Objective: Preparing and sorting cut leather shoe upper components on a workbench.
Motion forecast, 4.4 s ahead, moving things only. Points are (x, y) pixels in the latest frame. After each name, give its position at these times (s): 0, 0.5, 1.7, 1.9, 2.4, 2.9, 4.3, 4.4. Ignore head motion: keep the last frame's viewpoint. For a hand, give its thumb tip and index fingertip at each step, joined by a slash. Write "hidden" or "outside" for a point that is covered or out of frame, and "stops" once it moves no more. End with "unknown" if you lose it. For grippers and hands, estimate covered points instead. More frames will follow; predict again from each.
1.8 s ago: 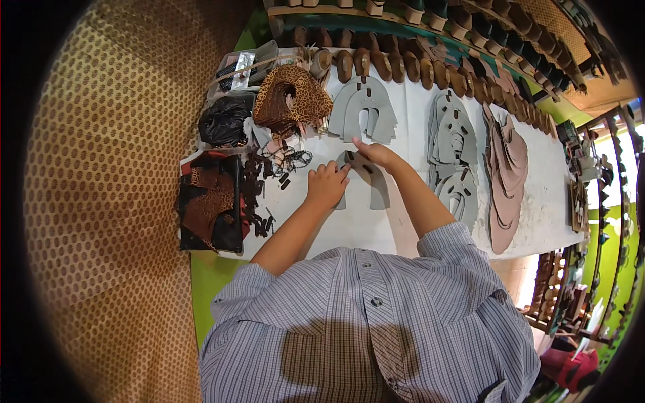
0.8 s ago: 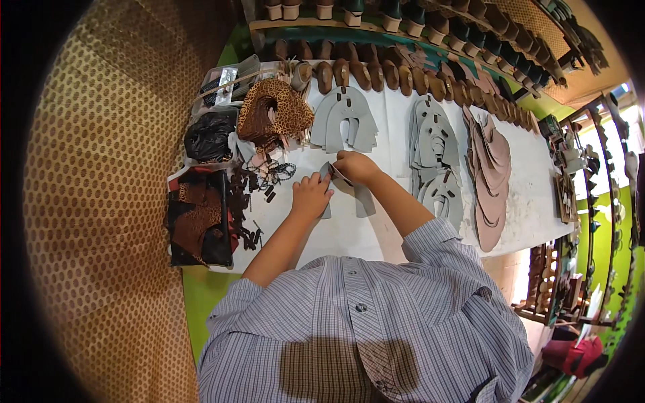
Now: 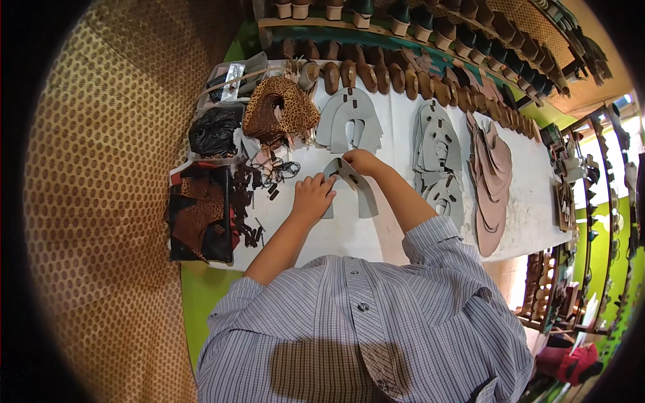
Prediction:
grey U-shaped leather shoe upper: (348, 178) (348, 179) (347, 178) (347, 182) (347, 183) (348, 179) (420, 175) (433, 168)
left hand: (333, 194)/(333, 177) (332, 194)/(332, 177) (337, 176)/(328, 151) (338, 179)/(338, 166) (339, 182)/(342, 175) (340, 177)/(341, 169) (394, 163)/(396, 162) (413, 154)/(411, 152)
right hand: (345, 165)/(342, 163) (335, 173)/(346, 171) (354, 174)/(358, 161) (353, 171)/(355, 166) (352, 176)/(351, 175) (350, 169)/(351, 169) (432, 176)/(431, 165) (447, 166)/(448, 156)

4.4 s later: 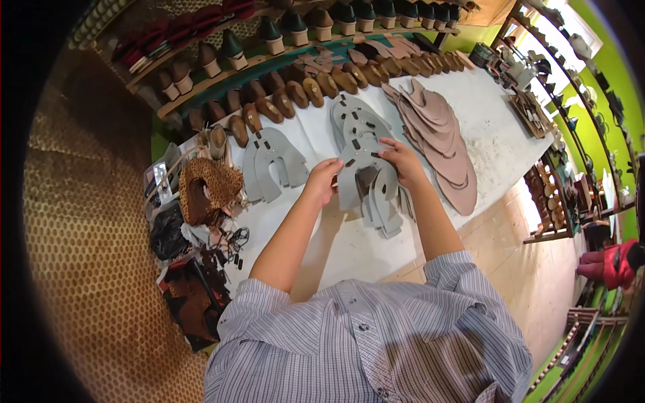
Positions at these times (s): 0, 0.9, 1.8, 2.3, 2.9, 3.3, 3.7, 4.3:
grey U-shaped leather shoe upper: (365, 166) (389, 190) stops
grey U-shaped leather shoe upper: (275, 157) (275, 157) (288, 225) (291, 220) stops
small dark strip: hidden hidden hidden hidden hidden (219, 266) (259, 251) (300, 224)
left hand: (341, 161)/(341, 159) (323, 173)/(314, 160) (285, 259)/(280, 253) (300, 248)/(283, 230) (291, 290)/(286, 287) (277, 299)/(273, 291) (264, 268)/(265, 261) (292, 228)/(290, 226)
right hand: (381, 153)/(378, 142) (337, 150)/(337, 140) (323, 247)/(323, 243) (306, 250)/(303, 221) (238, 267)/(231, 260) (222, 270)/(218, 265) (262, 248)/(264, 245) (306, 229)/(308, 226)

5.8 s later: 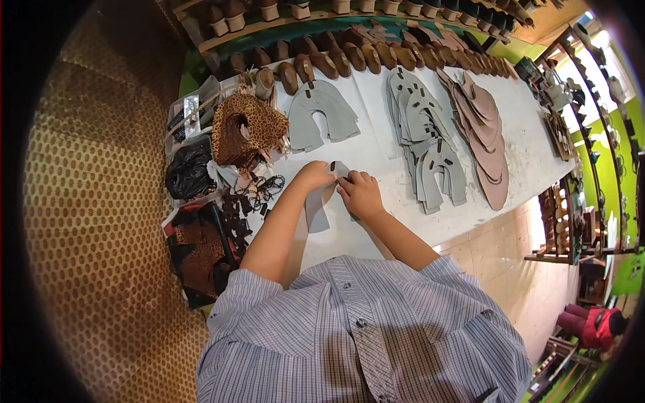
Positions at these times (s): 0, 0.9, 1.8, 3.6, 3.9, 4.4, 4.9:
left hand: (336, 179)/(328, 175) (329, 175)/(325, 177) (339, 171)/(333, 176) (273, 205)/(272, 198) (318, 193)/(318, 183) (319, 191)/(321, 184) (323, 187)/(322, 183)
right hand: (340, 191)/(341, 180) (344, 192)/(345, 181) (345, 190)/(342, 180) (349, 187)/(347, 177) (347, 188)/(346, 177) (344, 177)/(344, 166) (327, 176)/(325, 163)

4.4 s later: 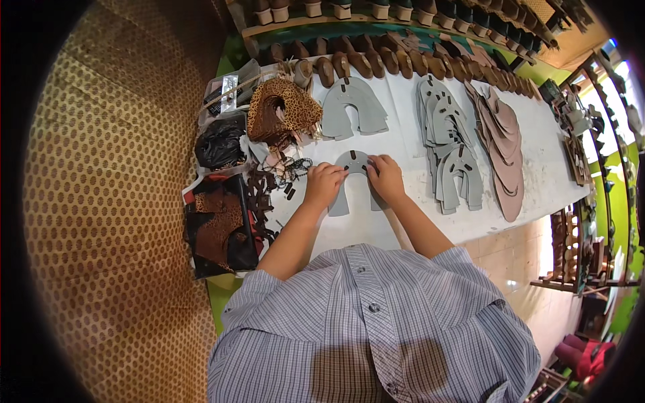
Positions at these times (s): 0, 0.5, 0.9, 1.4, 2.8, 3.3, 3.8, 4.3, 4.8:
left hand: (344, 179)/(346, 173) (348, 177)/(347, 172) (344, 181)/(346, 171) (351, 193)/(345, 171) (352, 193)/(345, 177) (351, 193)/(344, 173) (352, 193)/(345, 172) (339, 183)/(327, 166) (343, 177)/(337, 162)
right hand: (369, 170)/(370, 159) (352, 168)/(351, 156) (351, 170)/(357, 166) (345, 152)/(354, 158) (352, 164)/(351, 163) (352, 159)/(352, 157) (347, 166)/(359, 165) (375, 168)/(377, 159) (372, 176)/(374, 168)

